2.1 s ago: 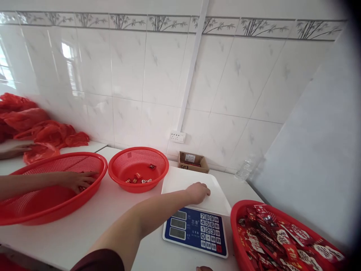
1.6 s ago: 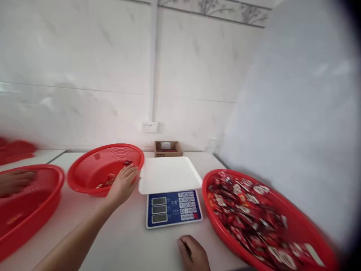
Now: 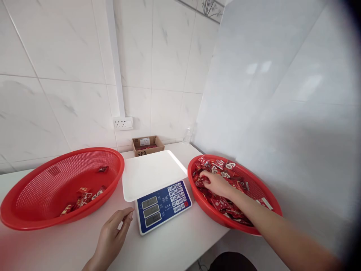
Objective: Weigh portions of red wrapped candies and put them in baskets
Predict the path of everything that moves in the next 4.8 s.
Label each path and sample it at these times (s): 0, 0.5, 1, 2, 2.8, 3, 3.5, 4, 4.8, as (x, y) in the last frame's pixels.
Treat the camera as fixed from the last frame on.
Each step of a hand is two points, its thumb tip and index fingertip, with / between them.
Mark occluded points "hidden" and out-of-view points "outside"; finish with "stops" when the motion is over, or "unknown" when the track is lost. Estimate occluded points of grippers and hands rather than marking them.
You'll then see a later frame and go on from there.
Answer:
bunch of red wrapped candies: hidden hidden (165, 168) (161, 173) (162, 178) stops
small red wrapped candy: hidden hidden hidden hidden hidden hidden (216, 174) (172, 161) (169, 176)

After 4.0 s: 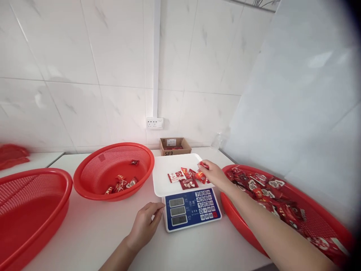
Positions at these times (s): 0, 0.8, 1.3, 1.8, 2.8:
small red wrapped candy: (204, 165) (199, 179) (199, 179) hidden hidden
dark red wrapped candy: hidden hidden (251, 205) (206, 183) (205, 184)
right hand: (199, 165)/(198, 168) (202, 162)/(199, 161) (241, 204)/(243, 193) (201, 183)/(202, 176) (203, 231)/(202, 234)

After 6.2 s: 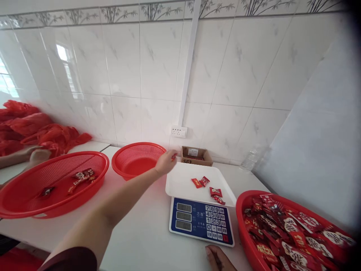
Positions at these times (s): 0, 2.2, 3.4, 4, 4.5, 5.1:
red candy packet with yellow lettering: hidden hidden (266, 217) (284, 223) (293, 223) (197, 184)
left hand: (175, 159)/(178, 156) (161, 158)/(159, 156) (165, 200)/(169, 201) stops

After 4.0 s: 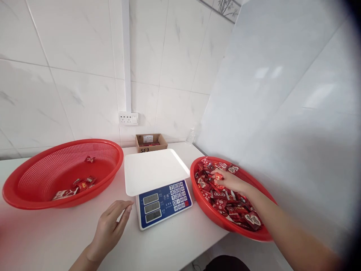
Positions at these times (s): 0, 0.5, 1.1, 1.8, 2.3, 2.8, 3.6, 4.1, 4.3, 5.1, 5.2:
red candy packet with yellow lettering: (217, 176) (222, 174) (162, 173) (153, 182) stops
small orange-red candy: hidden hidden (172, 160) (170, 167) (168, 171) stops
small red candy with yellow lettering: hidden hidden hidden hidden hidden hidden hidden (207, 174) (193, 168) (167, 179) (167, 179)
right hand: (216, 182)/(211, 175) (219, 176)/(217, 174) (167, 164)/(167, 160) (155, 180)/(153, 176) (182, 170)/(179, 164) (227, 191)/(223, 191) (202, 188)/(199, 180) (211, 177)/(210, 174) (196, 171)/(195, 168) (176, 168)/(173, 166) (174, 169)/(172, 168)

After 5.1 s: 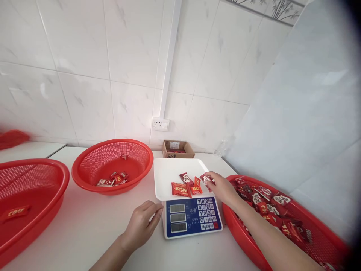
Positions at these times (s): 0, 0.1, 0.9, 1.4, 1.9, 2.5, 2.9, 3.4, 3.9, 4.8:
small red candy with yellow lettering: (196, 190) (196, 190) (196, 190) (212, 185) hidden hidden hidden hidden hidden hidden
dark red candy with white label: (206, 178) (203, 181) (204, 182) (204, 182) (203, 181) (198, 178) (194, 177) stops
dark red candy packet: hidden hidden hidden hidden hidden hidden hidden hidden (264, 208) (194, 187)
right hand: (207, 180)/(204, 178) (205, 182)/(202, 180) (209, 186)/(211, 192) (222, 185)/(222, 191) (199, 195)/(200, 179) (194, 183)/(188, 170) (258, 208)/(254, 197) (276, 226)/(267, 211) (256, 206)/(254, 206) (204, 187)/(197, 177)

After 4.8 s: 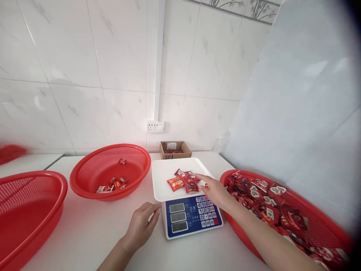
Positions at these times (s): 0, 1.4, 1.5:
right hand: (201, 185)/(194, 175) (243, 234)/(239, 219) (246, 236)/(241, 223)

